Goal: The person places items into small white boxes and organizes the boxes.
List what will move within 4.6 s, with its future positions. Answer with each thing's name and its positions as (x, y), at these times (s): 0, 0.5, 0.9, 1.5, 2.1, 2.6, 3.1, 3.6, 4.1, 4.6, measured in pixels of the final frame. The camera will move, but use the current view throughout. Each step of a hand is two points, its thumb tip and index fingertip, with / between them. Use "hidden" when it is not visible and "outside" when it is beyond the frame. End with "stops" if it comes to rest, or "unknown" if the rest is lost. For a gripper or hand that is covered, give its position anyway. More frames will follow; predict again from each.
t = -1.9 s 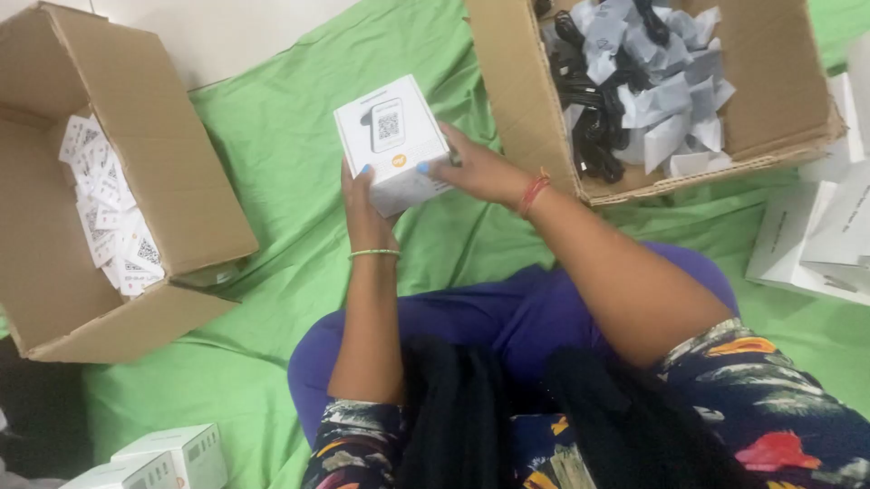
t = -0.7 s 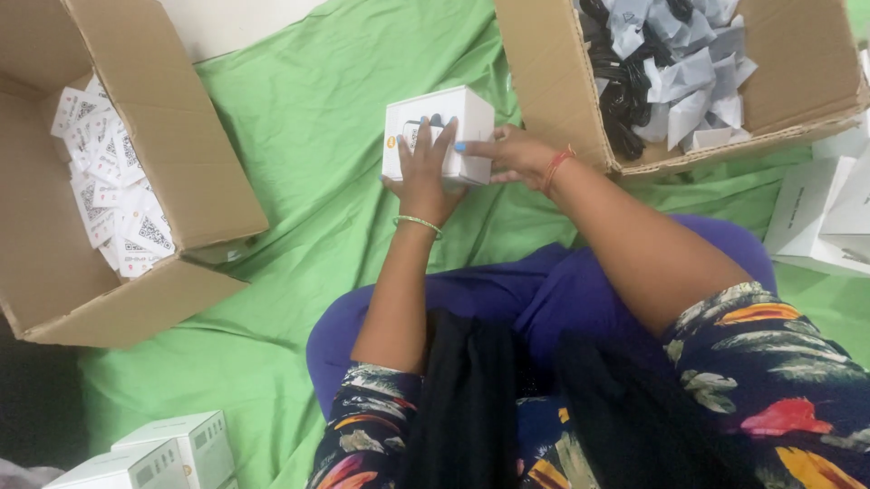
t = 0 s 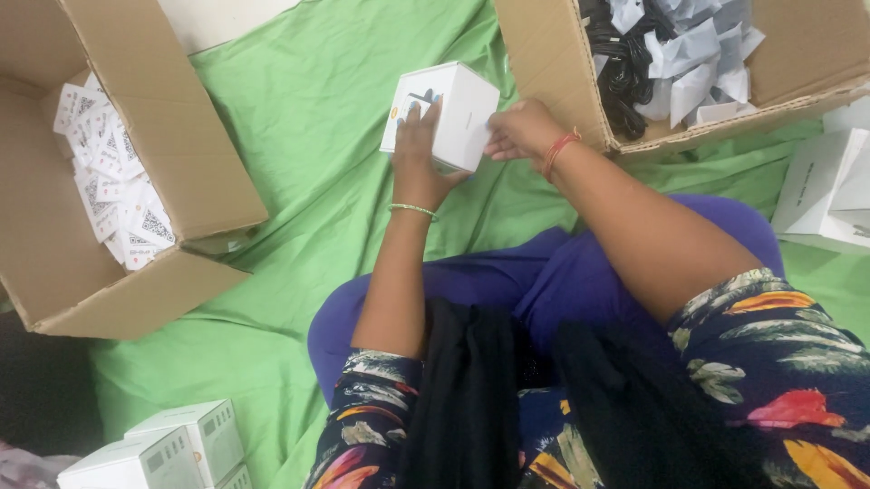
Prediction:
small white product box: (442, 117) (454, 123) (455, 111) (450, 109) (428, 104) (443, 121) (461, 132) (457, 131) (454, 125) (460, 121)
left hand: (470, 176)/(434, 98) (471, 187)/(441, 105) (464, 164)/(429, 109) (465, 159)/(413, 100) (424, 135)/(384, 101) (405, 120)/(411, 119) (416, 117)/(422, 122) (413, 115)/(419, 109) stops
right hand: (490, 124)/(490, 131) (492, 114)/(492, 135) (478, 109)/(481, 124) (472, 103)/(456, 93) (473, 150)/(449, 106) (471, 161)/(451, 119) (493, 206)/(460, 183) (486, 177)/(469, 160) (452, 151)/(443, 125) (448, 155)/(436, 142)

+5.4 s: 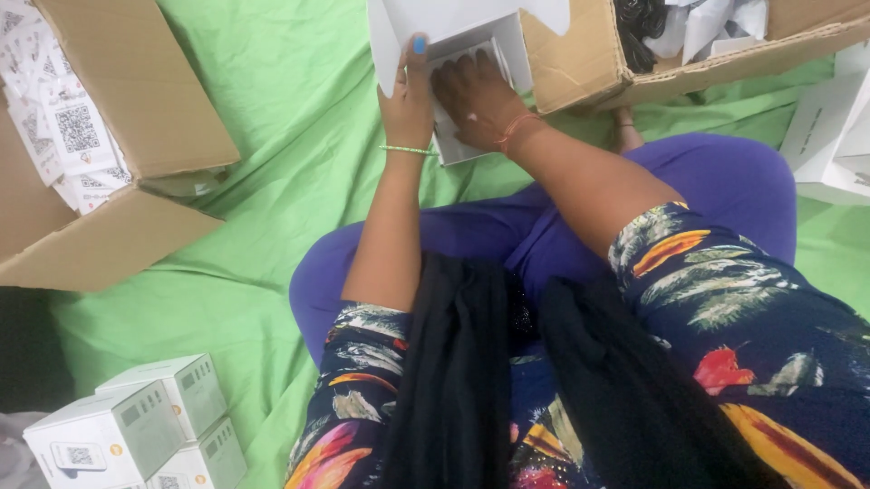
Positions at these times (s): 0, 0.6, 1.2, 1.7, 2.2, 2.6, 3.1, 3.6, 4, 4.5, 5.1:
small white product box: (469, 71) (466, 68) (464, 65) (463, 64) (466, 56) (465, 56) (470, 56) (461, 47) (462, 38) (465, 37) (476, 39)
left hand: (417, 46)/(418, 36) (419, 46)/(420, 36) (418, 46)/(421, 38) (417, 47)/(421, 39) (421, 48)/(427, 38) (419, 49)/(425, 42) (423, 50)/(427, 45) (415, 61)/(421, 54) (409, 58)/(418, 52) (413, 60)/(418, 54) (417, 65)/(427, 61)
right hand: (458, 127)/(447, 78) (452, 136)/(445, 83) (447, 127)/(446, 71) (462, 116)/(438, 68) (465, 140)/(439, 70) (461, 126)/(459, 106) (475, 91)/(471, 84) (455, 84)/(442, 59) (409, 80)/(414, 47) (412, 80)/(415, 58) (414, 90)/(420, 67)

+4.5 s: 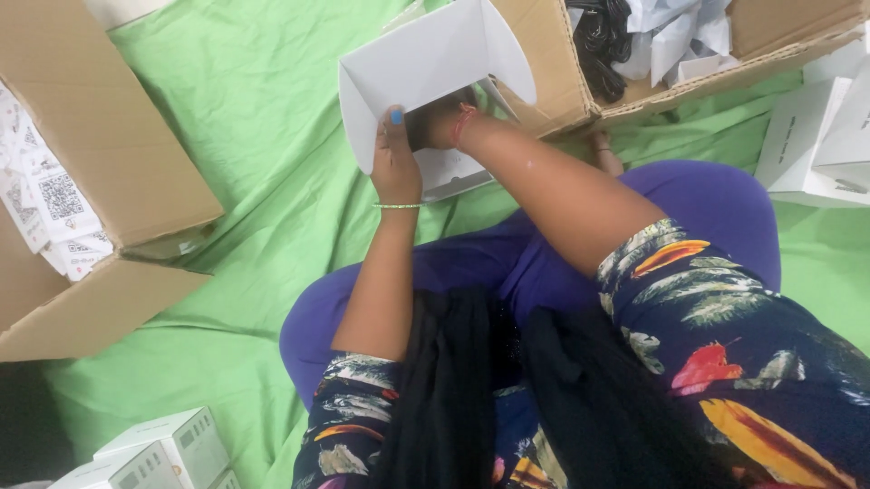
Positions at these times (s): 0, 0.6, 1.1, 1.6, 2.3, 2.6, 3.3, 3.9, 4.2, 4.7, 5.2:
small white product box: (435, 102) (444, 106) (444, 105) (460, 120) (567, 80) (567, 80) (424, 152) (401, 137) (408, 125) (406, 127) (398, 118)
black cable with white wrapped adapter: hidden hidden hidden (472, 144) outside hidden hidden hidden hidden hidden hidden
left hand: (393, 117)/(399, 107) (398, 121)/(408, 112) (409, 120)/(415, 112) (421, 135)/(382, 104) outside (419, 51)/(435, 6) (437, 176)/(395, 100) (386, 145)/(363, 86) (392, 145)/(363, 86) (391, 150)/(359, 86) (399, 152)/(354, 87)
right hand: (395, 131)/(397, 109) (396, 143)/(401, 119) (422, 129)/(425, 113) (484, 156)/(459, 132) outside outside outside/(515, 7) (464, 141)/(429, 124) (432, 103)/(412, 95) (448, 120)/(420, 98) (445, 108)/(420, 79)

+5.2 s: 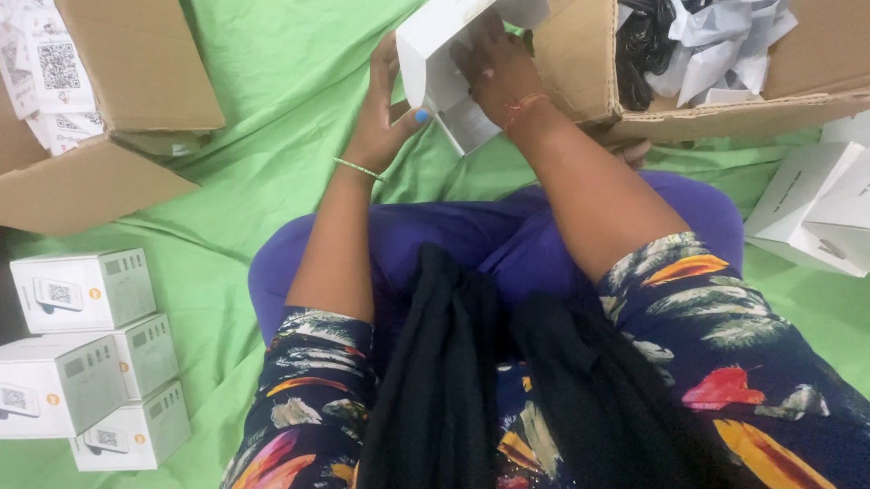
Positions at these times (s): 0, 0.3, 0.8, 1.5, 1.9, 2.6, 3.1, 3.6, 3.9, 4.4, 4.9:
small white product box: (462, 68) (466, 72) (465, 84) (470, 84) (477, 91) (468, 96) (439, 58) (438, 43) (442, 46) (443, 39) (444, 56)
left hand: (427, 115)/(392, 33) (429, 115)/(397, 33) (427, 106)/(390, 28) (418, 109)/(394, 32) (399, 97)/(406, 52) (456, 151)/(413, 69) (376, 64)/(389, 51) (374, 59)/(390, 51) (384, 64)/(384, 42) (383, 66)/(366, 45) (411, 92)/(391, 81)
right hand: (474, 85)/(457, 47) (484, 64)/(470, 46) (567, 19)/(582, 11) (505, 54)/(500, 43) (565, 45)/(549, 34) (529, 129)/(499, 38) (495, 12)/(489, 25) (488, 23)/(487, 9) (494, 40)/(511, 29) (491, 66)/(495, 14) (475, 113)/(459, 33)

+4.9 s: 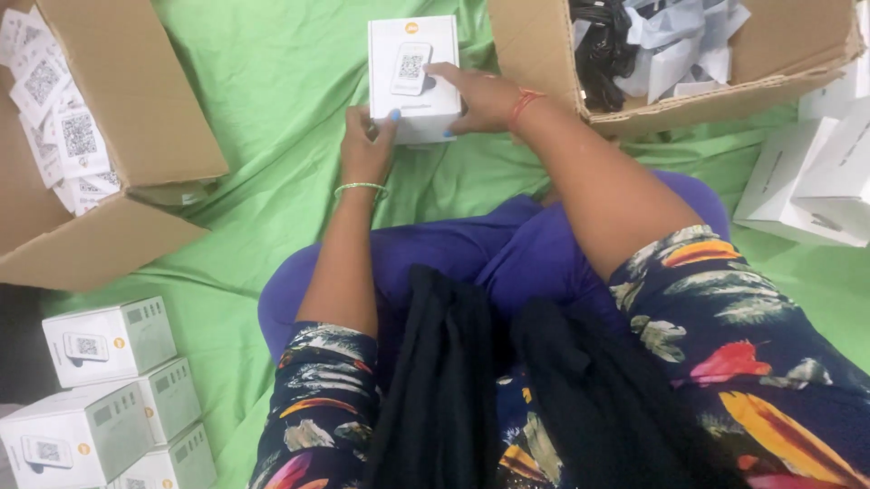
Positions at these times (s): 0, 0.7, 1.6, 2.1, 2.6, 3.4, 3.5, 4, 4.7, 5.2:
small white product box: (415, 79) outside (718, 189) (718, 189) (718, 189) (718, 189) (718, 189) (718, 189) hidden hidden
small white product box: (75, 437) (75, 437) (75, 437) (75, 437) (75, 437) outside outside (354, 69) (427, 52) (434, 51)
left hand: (391, 115)/(372, 107) (462, 55)/(427, 26) outside (369, 92)/(354, 50) (53, 391)/outside (104, 404)/(70, 408) (108, 363)/(69, 360) (309, 86)/(249, 36) (436, 112)/(444, 73) (423, 110)/(424, 56)
right hand: (452, 128)/(428, 56) outside outside (396, 115)/(364, 58) (142, 341)/(100, 318) (168, 375)/(152, 325) (175, 330)/(160, 282) (431, 40)/(405, 20) (466, 79)/(459, 97) (485, 49)/(477, 72)

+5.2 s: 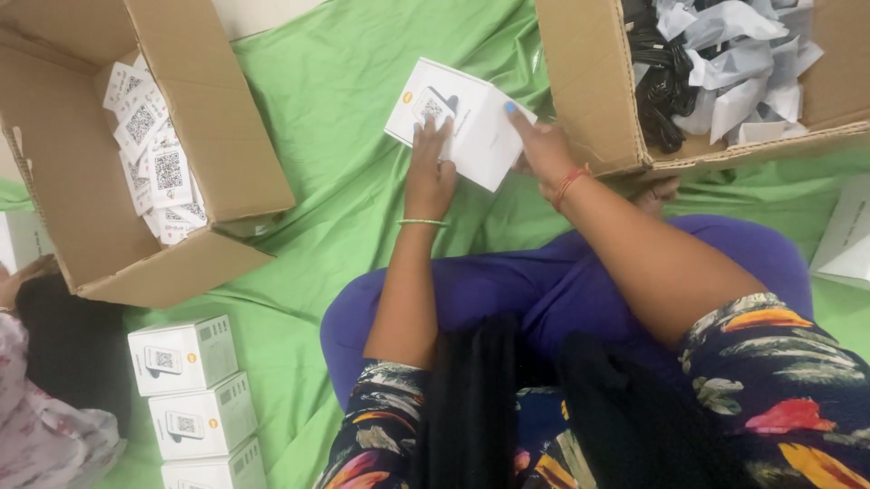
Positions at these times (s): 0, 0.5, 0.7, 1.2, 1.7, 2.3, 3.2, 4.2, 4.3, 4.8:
small white product box: (457, 122) (462, 116) (459, 114) (472, 119) (466, 126) (470, 135) (468, 128) (482, 116) (474, 112) (479, 122)
black cable with white wrapped adapter: hidden hidden hidden hidden hidden hidden hidden (477, 162) (499, 156) (599, 25)
left hand: (448, 168)/(449, 119) (469, 157)/(453, 121) (441, 138)/(434, 125) (450, 145)/(437, 115) (447, 138)/(440, 118) (451, 140)/(446, 121) (444, 134)/(438, 113) (456, 141)/(431, 108) (452, 161)/(432, 115) (546, 60)/(537, 32)
right hand: (510, 111)/(502, 130) (513, 98)/(482, 119) (497, 167)/(481, 152) (499, 168)/(468, 149) (475, 153)/(461, 137) (461, 149)/(457, 132) (465, 150)/(459, 141) (500, 155)/(477, 144) (528, 164)/(501, 139) (598, 14)/(603, 4)

